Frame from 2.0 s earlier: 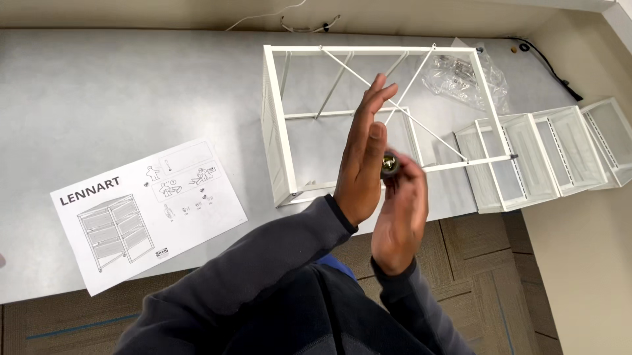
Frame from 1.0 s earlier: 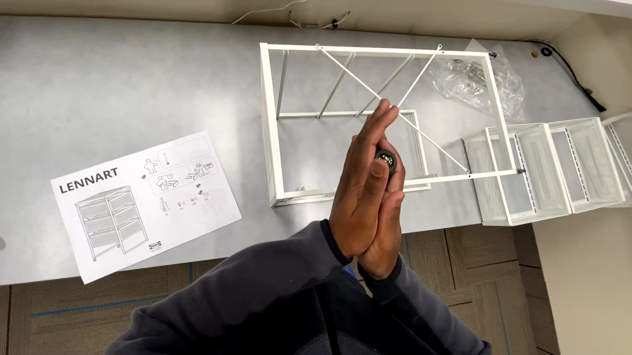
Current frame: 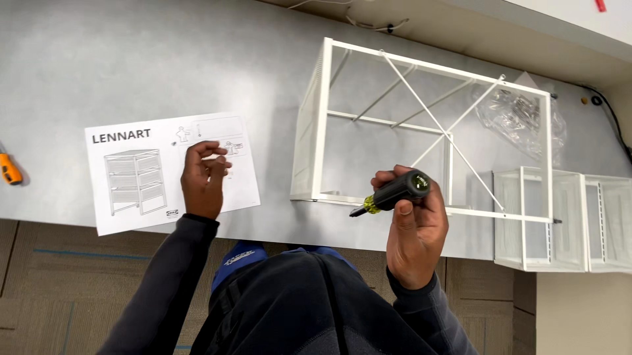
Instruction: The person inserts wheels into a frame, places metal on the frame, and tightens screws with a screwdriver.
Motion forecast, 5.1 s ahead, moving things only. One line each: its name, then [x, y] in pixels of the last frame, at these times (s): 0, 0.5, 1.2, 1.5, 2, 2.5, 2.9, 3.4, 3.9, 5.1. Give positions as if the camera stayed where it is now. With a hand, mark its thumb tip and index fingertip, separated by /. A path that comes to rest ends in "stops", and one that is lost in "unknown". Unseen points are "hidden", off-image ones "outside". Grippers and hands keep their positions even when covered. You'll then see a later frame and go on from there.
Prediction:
black and yellow screwdriver: [393, 194] [365, 189] [409, 235] [399, 251] [412, 255] [468, 254] [493, 223] [446, 178] [420, 182] [420, 167]
left hand: [223, 157]/[217, 146] [216, 189]/[209, 176] [230, 183]/[231, 170] [229, 181]/[230, 178] [224, 178]/[223, 177] [254, 135]/[263, 133] [332, 135]/[341, 136] [339, 141]/[347, 140] stops
right hand: [407, 204]/[403, 171] [383, 188]/[374, 165] [435, 241]/[429, 216] [426, 257]/[422, 234] [436, 261]/[431, 238] [495, 262]/[486, 241] [539, 229]/[519, 203] [477, 181]/[450, 154] [448, 184]/[406, 159] [430, 176]/[409, 150]

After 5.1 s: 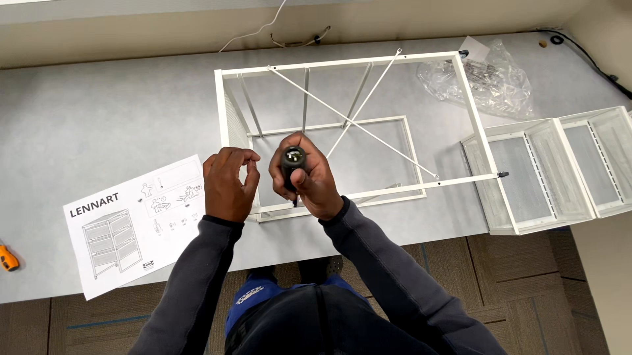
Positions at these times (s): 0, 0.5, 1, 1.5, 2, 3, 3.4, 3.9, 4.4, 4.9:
black and yellow screwdriver: [292, 168] [286, 171] [289, 168] [309, 168] [372, 163] [395, 168] [384, 172] [391, 183] [419, 140] [385, 108]
small metal screw: [256, 161] [257, 161] [257, 160] [256, 160] [259, 157] [257, 164] [244, 171] [244, 166] [246, 160] [302, 128]
left hand: [250, 164]/[256, 161] [251, 165]/[256, 161] [250, 163]/[256, 160] [249, 163]/[256, 159] [251, 160]/[259, 157] [252, 167]/[258, 162] [236, 173]/[245, 174] [241, 173]/[249, 168] [242, 166]/[250, 159] [298, 129]/[301, 121]
right hand: [294, 175]/[287, 154] [294, 181]/[281, 165] [307, 156]/[272, 170] [324, 166]/[288, 155] [377, 157]/[365, 150] [419, 150]/[393, 161] [403, 154]/[379, 169] [415, 165]/[377, 182] [438, 116]/[397, 150] [382, 85]/[375, 119]

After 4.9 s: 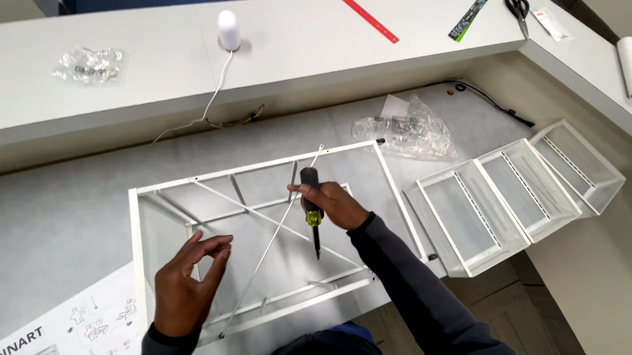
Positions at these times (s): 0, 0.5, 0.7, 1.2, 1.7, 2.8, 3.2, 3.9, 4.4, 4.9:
black and yellow screwdriver: [312, 202] [322, 199] [323, 207] [321, 192] [341, 172] [358, 118] [328, 115] [373, 111] [363, 115] [355, 106]
white metal cross brace: [280, 224] [285, 227] [292, 232] [291, 222] [291, 224] [285, 223] [284, 226] [287, 226] [286, 227] [281, 228]
small metal screw: [229, 245] [290, 190] [298, 180] [293, 181] [298, 173] [315, 153] [315, 154] [329, 150] stops
left hand: [225, 248]/[227, 238] [285, 197]/[290, 184] [295, 185]/[299, 174] [292, 185]/[295, 174] [297, 178]/[298, 164] [312, 157]/[316, 151] [312, 159]/[315, 152] [323, 154]/[329, 148] [326, 152]/[330, 147] [327, 149]/[328, 145]
right hand: [304, 184]/[306, 212] [310, 182]/[316, 206] [308, 198]/[318, 213] [310, 182]/[308, 199] [336, 162]/[324, 167] [355, 109]/[349, 115] [317, 123]/[324, 118] [378, 102]/[363, 109] [359, 114]/[352, 111] [344, 108]/[343, 102]

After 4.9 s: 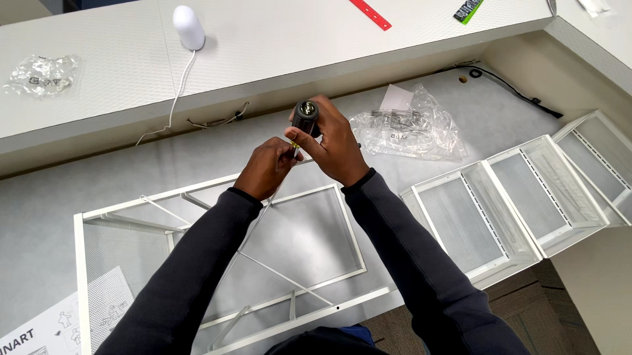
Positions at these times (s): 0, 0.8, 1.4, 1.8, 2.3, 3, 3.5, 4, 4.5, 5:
black and yellow screwdriver: [303, 122] [301, 122] [301, 123] [301, 122] [298, 122] [296, 124] [292, 121] [288, 126] [290, 125] [286, 116]
left hand: [294, 161]/[296, 156] [293, 165]/[293, 161] [292, 167]/[293, 160] [292, 169]/[294, 159] [291, 167]/[292, 157] [292, 166]/[293, 153] [291, 166]/[292, 152] [284, 149]/[287, 139] [294, 135]/[276, 114] [300, 140]/[279, 114]
right hand: [287, 127]/[291, 117] [285, 126]/[289, 112] [285, 125]/[289, 114] [286, 123]/[290, 117] [281, 127]/[287, 116] [277, 125]/[283, 87] [276, 115]/[291, 97] [271, 123]/[283, 110] [268, 106]/[291, 105] [261, 116]/[291, 102]

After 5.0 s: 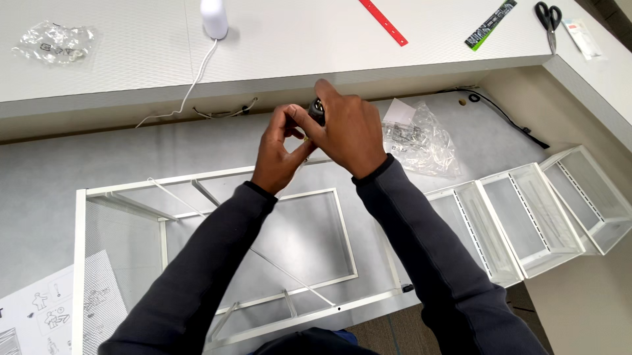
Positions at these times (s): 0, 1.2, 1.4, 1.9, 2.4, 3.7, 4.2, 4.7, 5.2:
black and yellow screwdriver: [315, 116] [314, 122] [324, 116] [322, 121] [338, 137] [377, 237] [361, 256] [368, 282] [403, 317]
left hand: [324, 142]/[307, 113] [301, 117]/[316, 110] [326, 135]/[315, 115] [294, 141]/[298, 129] [193, 196]/[190, 175] [106, 321]/[94, 312] [115, 309]/[119, 307] [128, 302]/[122, 293] [114, 319]/[120, 306]
right hand: [292, 113]/[322, 104] [322, 105]/[304, 88] [303, 112]/[319, 99] [307, 118]/[328, 97] [319, 121]/[327, 123] [402, 225]/[395, 226] [391, 243]/[381, 244] [406, 276]/[392, 273] [450, 324]/[429, 318]

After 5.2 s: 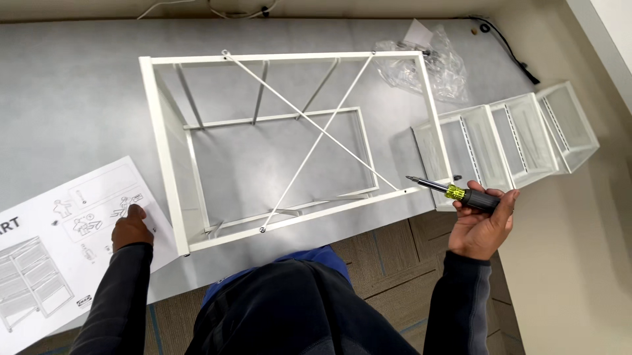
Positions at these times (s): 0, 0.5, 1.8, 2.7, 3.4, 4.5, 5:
black and yellow screwdriver: [464, 196] [470, 199] [391, 168] [387, 154] [390, 146] [398, 150] [439, 147]
white metal cross brace: [324, 131] [324, 131] [324, 131] [326, 115] [329, 113] [333, 112] [333, 120]
left hand: [139, 232]/[141, 220] [164, 229]/[163, 217] [165, 228]/[165, 224] [166, 227]/[166, 223] [162, 229]/[167, 224] stops
right hand: [516, 192]/[487, 195] [519, 197]/[494, 198] [383, 182]/[383, 180] [388, 158]/[379, 145] [380, 149]/[386, 142] [383, 148]/[400, 145] [416, 142]/[422, 144]

